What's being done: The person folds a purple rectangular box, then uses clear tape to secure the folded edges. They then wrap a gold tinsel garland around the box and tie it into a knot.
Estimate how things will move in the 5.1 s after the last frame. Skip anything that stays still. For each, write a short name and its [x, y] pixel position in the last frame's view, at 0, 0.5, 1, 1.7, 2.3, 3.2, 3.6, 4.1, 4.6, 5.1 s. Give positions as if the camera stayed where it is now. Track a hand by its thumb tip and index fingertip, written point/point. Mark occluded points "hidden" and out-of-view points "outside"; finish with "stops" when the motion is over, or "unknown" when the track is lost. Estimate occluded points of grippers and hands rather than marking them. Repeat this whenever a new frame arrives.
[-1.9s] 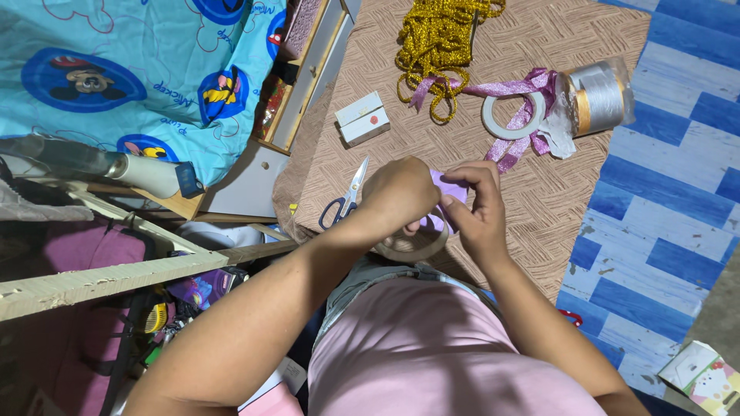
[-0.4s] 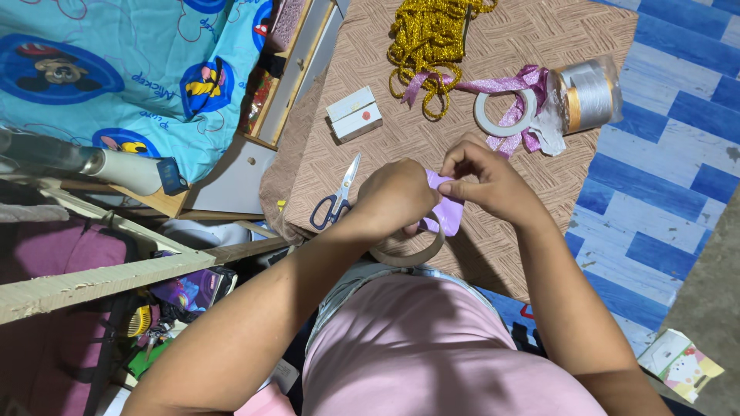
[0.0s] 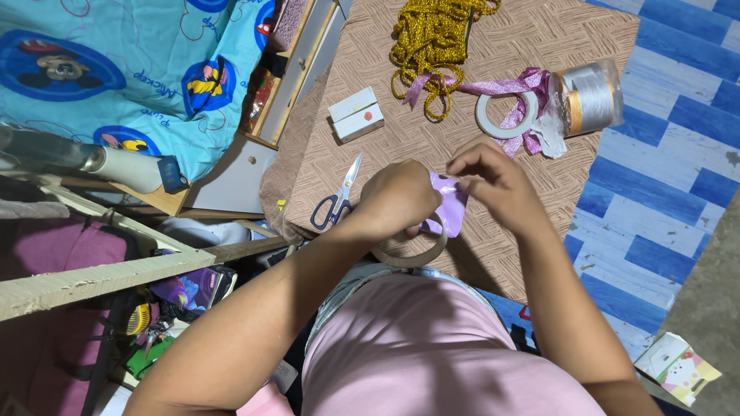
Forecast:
purple wrapped box: [449, 205] [438, 201] [435, 200] [428, 192] [422, 191] [430, 238] [443, 249] [445, 255] stops
clear tape roll: [410, 242] [401, 234] [400, 224] [400, 228] [403, 222] [415, 177] [441, 184] [448, 192] [441, 198] [435, 197]
blue-handled scissors: [341, 196] [341, 196] [341, 196] [341, 196] [341, 196] [341, 196] [353, 197] [351, 202] [363, 258] [367, 259]
left hand: [438, 198]/[422, 217] [429, 195]/[421, 214] [398, 214]/[400, 218] [396, 214]/[402, 222] [394, 216]/[405, 221] [386, 149]/[393, 154] [360, 227]/[352, 211] [352, 231]/[341, 202] [339, 274]/[357, 261] [348, 286]/[358, 263]
right hand: [462, 185]/[457, 173] [445, 189]/[444, 181] [446, 187]/[446, 180] [425, 238]/[424, 209] [425, 228]/[425, 210] [430, 212]/[424, 204] [453, 216]/[451, 208] [459, 231]/[462, 223] [450, 232]/[445, 225] [448, 226]/[442, 221]

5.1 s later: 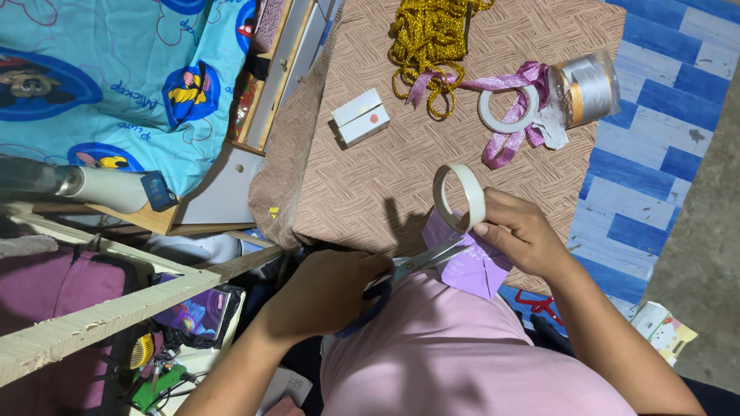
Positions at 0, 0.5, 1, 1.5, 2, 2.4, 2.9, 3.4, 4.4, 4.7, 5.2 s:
purple wrapped box: [469, 260] [473, 260] [474, 257] [485, 240] [488, 174] [458, 165] [457, 149] [459, 168] [479, 146] stops
clear tape roll: [459, 198] [460, 195] [462, 191] [490, 163] [496, 96] [492, 82] [515, 62] [526, 76] [538, 122] [501, 161] [447, 183]
blue-handled scissors: [401, 268] [401, 266] [399, 264] [433, 242] [448, 167] [422, 152] [361, 193] [338, 229] stops
left hand: [378, 296]/[386, 271] [378, 288]/[388, 260] [372, 288]/[378, 270] [414, 248]/[425, 235] [404, 172]/[426, 158] [393, 158]/[409, 147] [366, 209]/[358, 191] [488, 140]/[478, 127] [505, 141]/[516, 93] [493, 170]/[499, 147] [442, 150]/[454, 148]
right hand: [476, 227]/[466, 222] [477, 224]/[468, 221] [478, 220]/[471, 217] [504, 197]/[495, 190] [509, 128]/[498, 125] [490, 113]/[483, 112] [505, 98]/[500, 102] [518, 109]/[510, 108] [581, 141]/[564, 151] [547, 167]/[523, 173] [501, 189]/[487, 190]

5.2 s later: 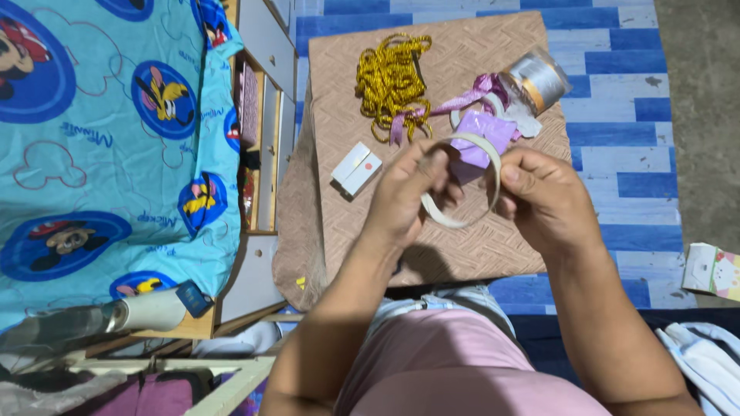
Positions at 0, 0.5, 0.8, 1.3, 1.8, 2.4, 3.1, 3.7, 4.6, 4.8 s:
clear tape roll: [459, 180] [434, 177] [453, 191] [451, 193] [457, 198] [461, 205] [456, 165] [427, 157] [422, 160] [433, 147]
left hand: [443, 155]/[451, 149] [417, 163]/[413, 156] [440, 182]/[436, 168] [453, 200]/[456, 183] [448, 201]/[465, 183] [435, 197]/[457, 185] [446, 187]/[444, 164] [422, 144]/[431, 136] [418, 163]/[421, 146] [435, 152]/[432, 141]
right hand: [508, 164]/[496, 171] [511, 193]/[476, 186] [506, 187]/[481, 178] [495, 188]/[490, 172] [488, 182]/[484, 176] [513, 191]/[501, 200] [555, 117]/[565, 119] [537, 143]/[543, 149] [495, 158]/[489, 159] [501, 133]/[500, 131]

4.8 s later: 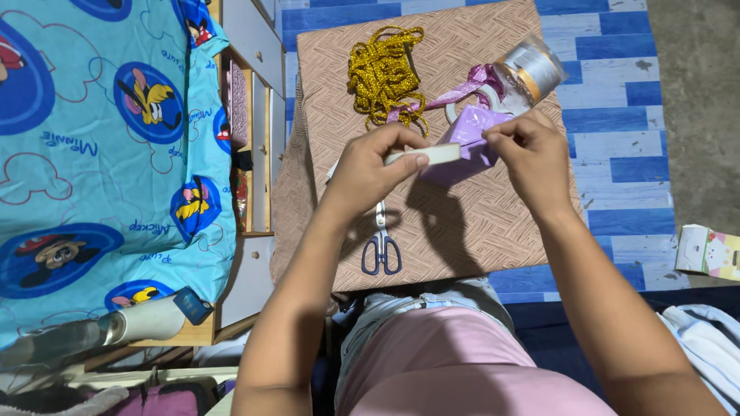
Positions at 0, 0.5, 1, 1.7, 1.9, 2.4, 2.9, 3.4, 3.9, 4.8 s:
purple wrapped box: [468, 142] [468, 142] [468, 142] [468, 142] [456, 160] [471, 190] [498, 187] [534, 157] [573, 154] [581, 179]
clear tape roll: [423, 156] [419, 147] [421, 148] [415, 151] [412, 148] [422, 137] [428, 112] [446, 96] [449, 83] [430, 87]
blue-handled scissors: [380, 233] [380, 233] [380, 233] [380, 233] [380, 233] [380, 233] [380, 233] [380, 233] [375, 237] [503, 190]
left hand: [425, 161]/[422, 149] [422, 148]/[418, 139] [423, 147]/[418, 140] [416, 146]/[414, 139] [416, 141]/[416, 132] [413, 120]/[422, 107] [405, 97]/[414, 78] [368, 176]/[362, 183] [357, 255]/[340, 243] [415, 199]/[412, 174]
right hand: [492, 137]/[491, 134] [474, 133]/[483, 137] [471, 137]/[482, 142] [487, 138]/[476, 129] [457, 148]/[447, 126] [449, 161]/[456, 147] [464, 151]/[468, 138] [470, 142]/[446, 120] [470, 135]/[447, 112] [464, 139]/[444, 120]

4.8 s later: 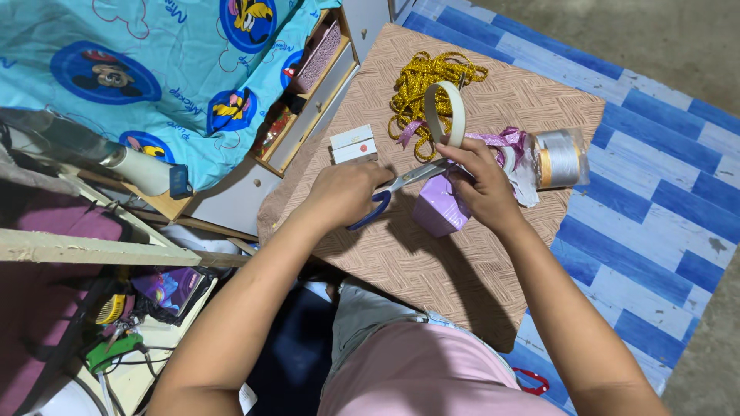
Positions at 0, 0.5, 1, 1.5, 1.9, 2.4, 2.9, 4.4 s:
clear tape roll: [444, 116] [470, 121] [450, 129] [444, 136] [474, 124] [489, 145] [471, 195] [465, 279]
blue-handled scissors: [392, 188] [369, 173] [350, 216] [343, 224] stops
left hand: [378, 198]/[390, 178] [360, 193]/[359, 182] [354, 231]/[340, 218] [408, 189]/[398, 173] [412, 175]/[404, 160] [462, 193]/[448, 142] [462, 200]/[465, 167] [457, 300]/[448, 308]
right hand: [452, 178]/[439, 148] [449, 179]/[443, 132] [450, 168]/[436, 139] [451, 156]/[439, 127] [493, 146]/[485, 111] [568, 162]/[531, 113] [566, 190]/[544, 159] [474, 201]/[477, 195]

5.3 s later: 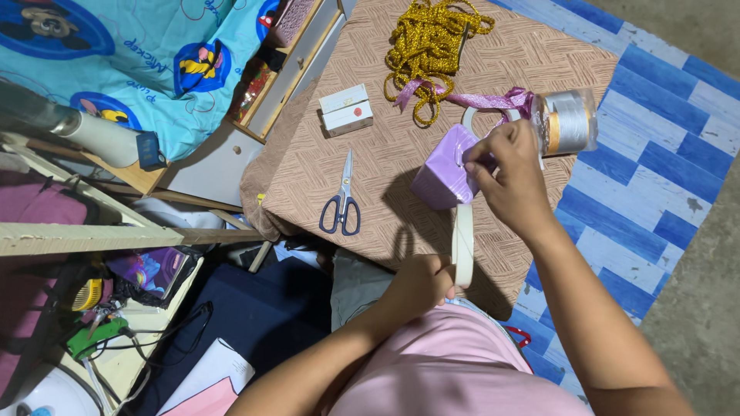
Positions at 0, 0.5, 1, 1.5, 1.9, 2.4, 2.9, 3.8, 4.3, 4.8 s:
purple wrapped box: [447, 170] [447, 170] [447, 170] [447, 170] [447, 170] [447, 170] [447, 170] [447, 170] [457, 178] [446, 211]
clear tape roll: [462, 244] [460, 255] [478, 189] [466, 146] [470, 155] [472, 153] [462, 161] [510, 146] [516, 153] [518, 233]
blue-handled scissors: [343, 194] [343, 194] [344, 186] [347, 194] [369, 221] [361, 185] [377, 181] [334, 190] [329, 193] [329, 193]
left hand: [453, 271]/[456, 285] [448, 279]/[445, 293] [371, 210]/[363, 204] [341, 216]/[332, 210] [353, 235]/[346, 221] [346, 207]/[348, 177] [364, 197]/[370, 173] [335, 207]/[343, 171] [464, 230]/[467, 199] [438, 154]/[439, 146]
right hand: [469, 166]/[474, 154] [480, 207]/[461, 171] [473, 173]/[472, 166] [475, 137]/[475, 135] [478, 143]/[473, 141] [471, 147]/[463, 136] [465, 144]/[458, 138] [485, 144]/[487, 144] [492, 146]/[495, 140] [534, 232]/[537, 231]

